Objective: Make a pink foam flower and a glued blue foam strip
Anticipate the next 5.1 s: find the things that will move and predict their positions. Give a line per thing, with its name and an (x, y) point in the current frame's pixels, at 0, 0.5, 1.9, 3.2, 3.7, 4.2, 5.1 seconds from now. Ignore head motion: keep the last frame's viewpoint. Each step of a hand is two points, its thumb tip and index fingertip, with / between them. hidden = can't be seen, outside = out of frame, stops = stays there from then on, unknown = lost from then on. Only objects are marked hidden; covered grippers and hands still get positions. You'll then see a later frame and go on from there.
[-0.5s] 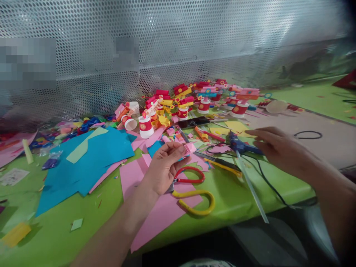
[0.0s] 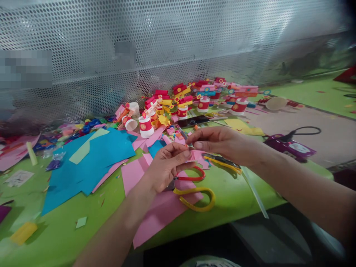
small pink fringed foam piece: (191, 148) (191, 150) (183, 149) (181, 146) (186, 149) (185, 150) (187, 152)
left hand: (192, 152)/(186, 151) (190, 150)/(185, 150) (187, 146)/(181, 150) (181, 143)/(179, 142) (187, 147)/(181, 146) (186, 148)/(181, 146) (190, 152)/(187, 151)
right hand: (194, 145)/(188, 143) (193, 148)/(190, 147) (184, 149)/(186, 150) (183, 148)/(186, 152) (187, 152)/(190, 155) (185, 159)/(188, 154) (183, 160)/(189, 155)

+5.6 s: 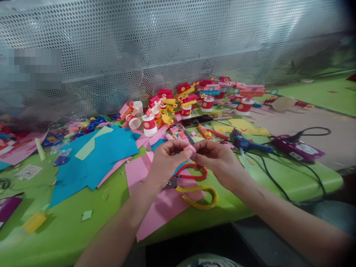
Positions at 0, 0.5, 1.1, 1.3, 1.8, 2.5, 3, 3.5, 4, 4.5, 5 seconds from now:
left hand: (193, 149)/(189, 147) (195, 150)/(190, 148) (195, 151)/(188, 148) (198, 151)/(189, 148) (198, 153)/(193, 148) (198, 152)/(191, 150) (193, 145)/(183, 144) (201, 154)/(190, 142) (195, 149)/(189, 139) (194, 147)/(188, 142) (198, 150)/(192, 146)
right hand: (187, 156)/(192, 152) (187, 155)/(192, 153) (187, 155)/(193, 152) (187, 156)/(193, 153) (190, 155)/(195, 152) (188, 157)/(194, 153) (193, 153)/(198, 149) (194, 152)/(201, 148) (196, 155)/(197, 144) (202, 148)/(200, 142) (210, 151)/(204, 143)

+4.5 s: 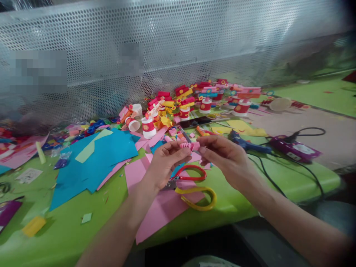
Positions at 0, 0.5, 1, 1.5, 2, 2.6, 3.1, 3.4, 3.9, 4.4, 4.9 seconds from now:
blue hot glue gun: (239, 141) (239, 141) (242, 143) (240, 143) (268, 124) (237, 154) (228, 151) (231, 151) (235, 152) (238, 152) (240, 153)
small pink fringed foam piece: (190, 147) (191, 149) (191, 149) (186, 146) (182, 141) (177, 138) (176, 138) (179, 140) stops
left hand: (191, 148)/(186, 144) (195, 151)/(190, 147) (196, 155)/(189, 149) (191, 151)/(185, 145) (185, 145)/(179, 139) (182, 142)/(175, 137) (181, 142)/(176, 135) (184, 143)/(178, 137) stops
right hand: (199, 149)/(197, 143) (207, 152)/(201, 145) (259, 140)/(256, 139) (257, 147)/(248, 141) (263, 138)/(262, 130) (230, 170)/(227, 182) (219, 168)/(221, 178) (221, 168)/(212, 164) (223, 169)/(215, 168) (227, 166)/(218, 169) (227, 167)/(219, 167)

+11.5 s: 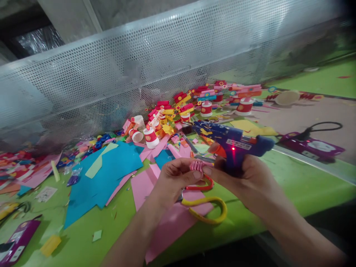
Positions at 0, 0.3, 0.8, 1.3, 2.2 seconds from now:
small pink fringed foam piece: (196, 166) (197, 169) (198, 170) (196, 165) (179, 153)
left hand: (203, 173)/(201, 165) (205, 178)/(201, 165) (208, 179)/(203, 167) (203, 174)/(198, 162) (185, 157)/(179, 150)

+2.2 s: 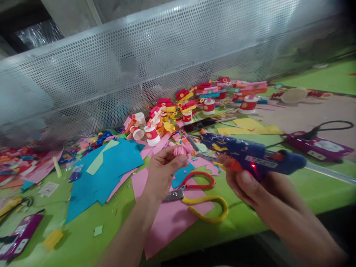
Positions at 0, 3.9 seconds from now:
left hand: (187, 155)/(181, 148) (178, 155)/(174, 155)

